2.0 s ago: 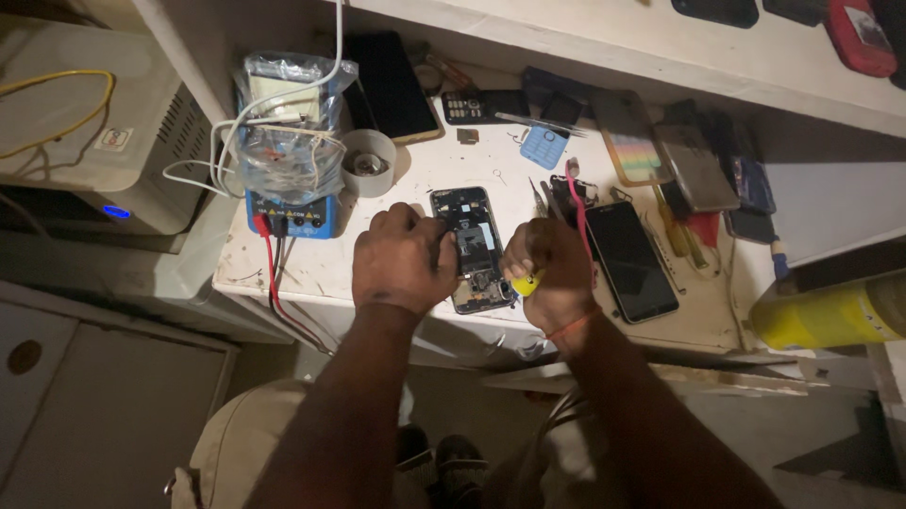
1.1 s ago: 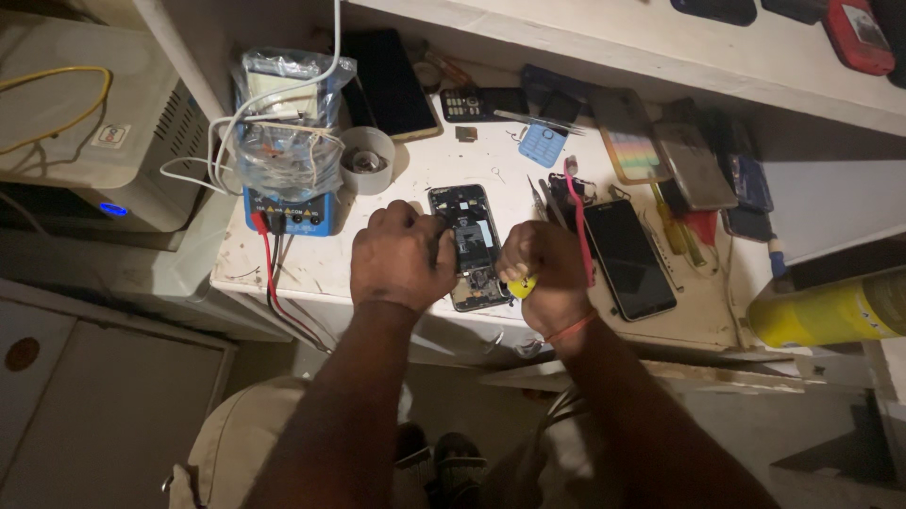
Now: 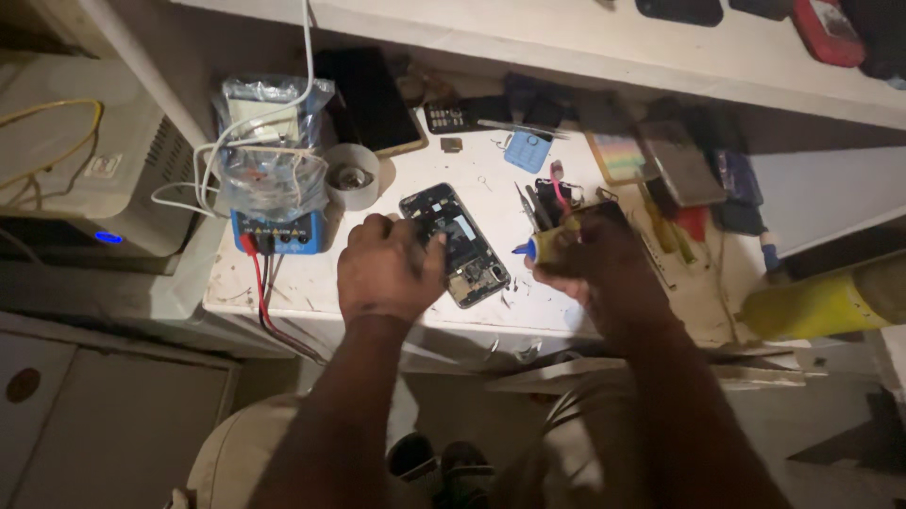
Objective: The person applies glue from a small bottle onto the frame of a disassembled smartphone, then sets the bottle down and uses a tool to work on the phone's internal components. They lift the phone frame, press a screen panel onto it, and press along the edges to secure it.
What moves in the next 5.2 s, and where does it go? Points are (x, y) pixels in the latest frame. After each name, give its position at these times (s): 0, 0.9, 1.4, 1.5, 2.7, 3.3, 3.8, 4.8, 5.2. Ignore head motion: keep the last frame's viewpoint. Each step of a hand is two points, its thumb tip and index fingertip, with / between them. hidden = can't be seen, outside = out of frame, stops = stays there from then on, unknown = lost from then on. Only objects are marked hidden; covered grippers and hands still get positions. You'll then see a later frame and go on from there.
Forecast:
small yellow glue bottle: (549, 246) (532, 257) (528, 258) (528, 256) (524, 258) stops
left hand: (438, 241)/(415, 230) (431, 259)/(410, 232) stops
right hand: (553, 257)/(553, 237) (541, 260)/(543, 243) (532, 267)/(536, 246) (529, 263)/(533, 243) (527, 268)/(528, 250) (531, 266)/(527, 246) (531, 256)/(527, 244) (527, 260)/(519, 249) (531, 272)/(520, 250)

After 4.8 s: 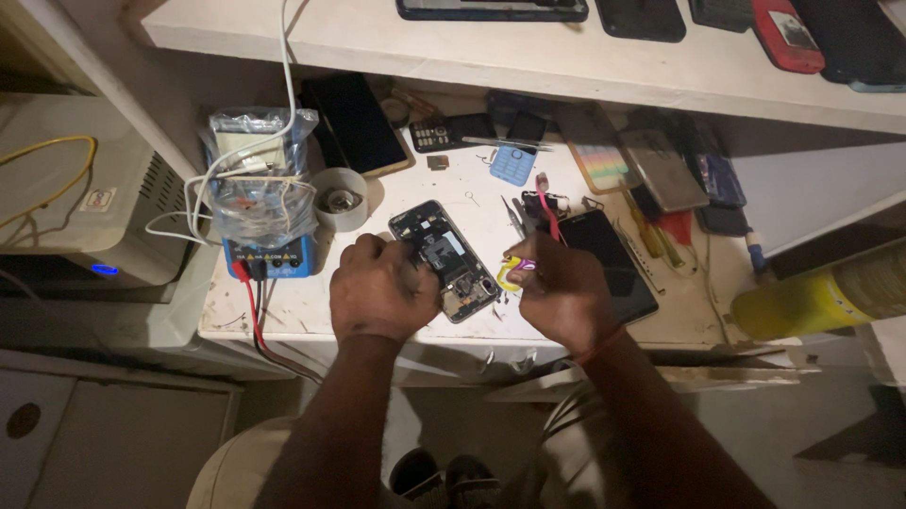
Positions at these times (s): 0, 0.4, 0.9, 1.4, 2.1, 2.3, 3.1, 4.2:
small yellow glue bottle: (512, 273) (513, 272) (513, 273) (511, 274) (506, 278) (506, 279) (497, 283) (488, 288)
right hand: (519, 271)/(510, 261) (523, 282)/(512, 262) (522, 276)/(511, 260) (514, 274)/(511, 256) (509, 277)/(508, 262) (505, 281)/(504, 263) (498, 277)/(496, 272) (485, 290)/(487, 286)

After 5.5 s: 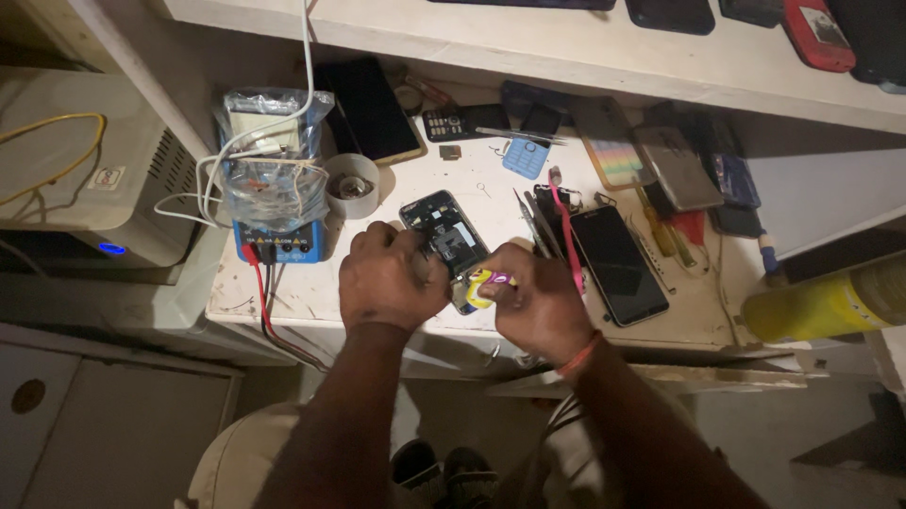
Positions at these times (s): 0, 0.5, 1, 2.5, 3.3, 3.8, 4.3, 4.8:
small yellow glue bottle: (483, 286) (495, 279) (485, 256) (433, 200) stops
left hand: (435, 265)/(417, 243) (432, 264)/(412, 243) (411, 256)/(403, 229) (420, 255)/(413, 232) (421, 256)/(413, 240) stops
right hand: (481, 280)/(479, 274) (498, 278)/(494, 271) (494, 256)/(493, 245) (436, 200)/(439, 186) stops

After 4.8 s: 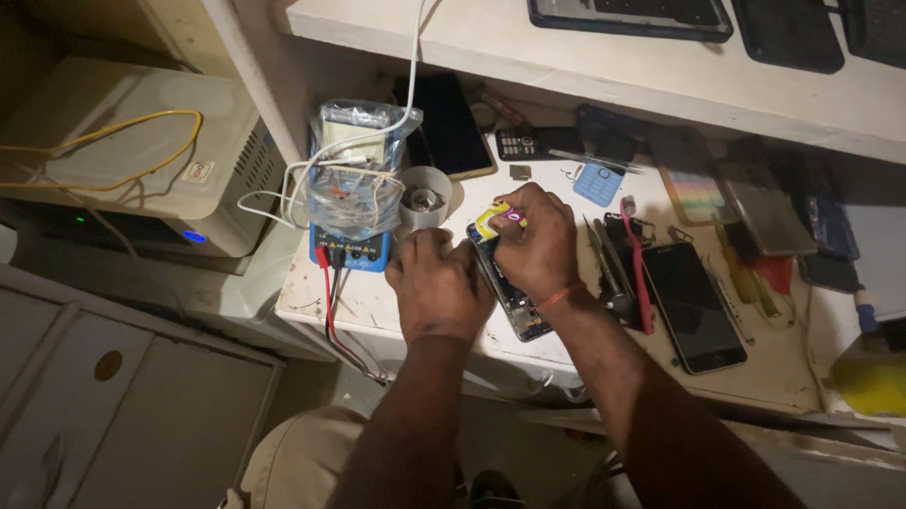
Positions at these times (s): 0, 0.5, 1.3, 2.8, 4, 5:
small yellow glue bottle: (493, 219) (496, 228) (495, 227) (502, 248) (504, 249) (509, 259)
right hand: (502, 218)/(503, 207) (507, 227)/(507, 216) (506, 227)/(507, 216) (519, 248)/(515, 238) (515, 251)/(513, 239) (513, 258)/(518, 248)

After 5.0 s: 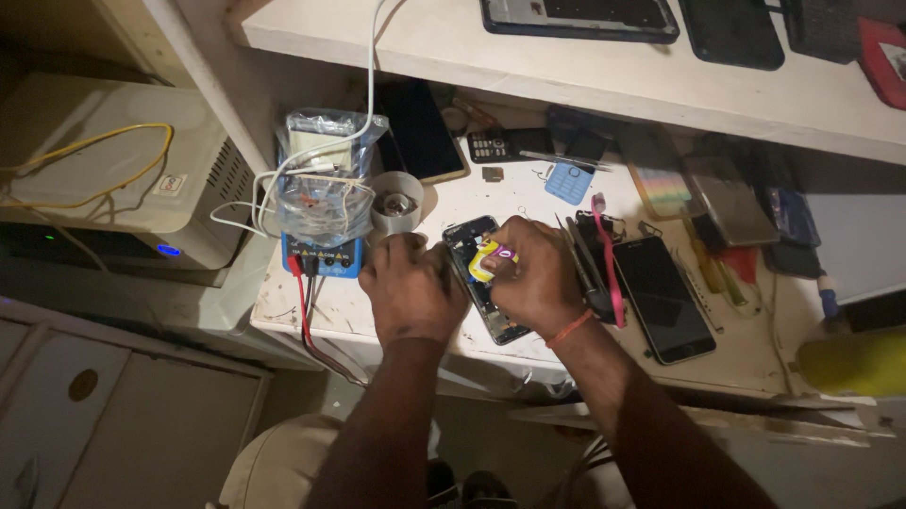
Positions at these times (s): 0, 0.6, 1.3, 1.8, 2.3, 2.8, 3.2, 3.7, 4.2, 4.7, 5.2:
small yellow glue bottle: (487, 260) (488, 264) (495, 276) (499, 278) (497, 247) (485, 245) (483, 249) (481, 254) stops
right hand: (491, 259)/(495, 248) (489, 267)/(492, 256) (497, 279)/(499, 266) (502, 287)/(507, 266) (496, 256)/(496, 236) (490, 251)/(485, 233) (485, 255)/(483, 236) (487, 258)/(484, 244) stops

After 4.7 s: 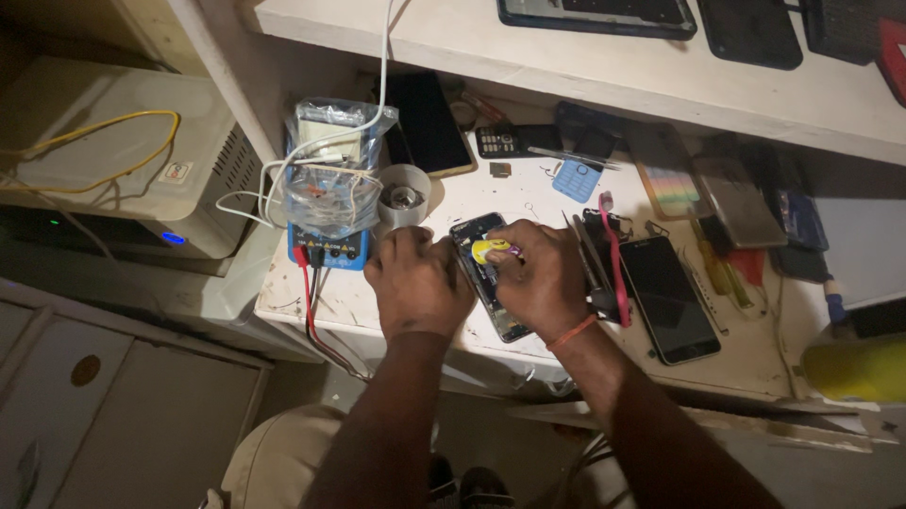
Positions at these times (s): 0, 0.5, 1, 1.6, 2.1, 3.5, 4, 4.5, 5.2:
small yellow glue bottle: (490, 250) (491, 253) (492, 255) (494, 260) (497, 266) (500, 272) stops
right hand: (493, 252)/(492, 241) (490, 254)/(492, 242) (491, 256)/(491, 243) (498, 261)/(495, 247) (515, 268)/(502, 255) (506, 276)/(502, 264) (506, 292)/(510, 271) (503, 299)/(508, 269) (508, 279)/(505, 263)

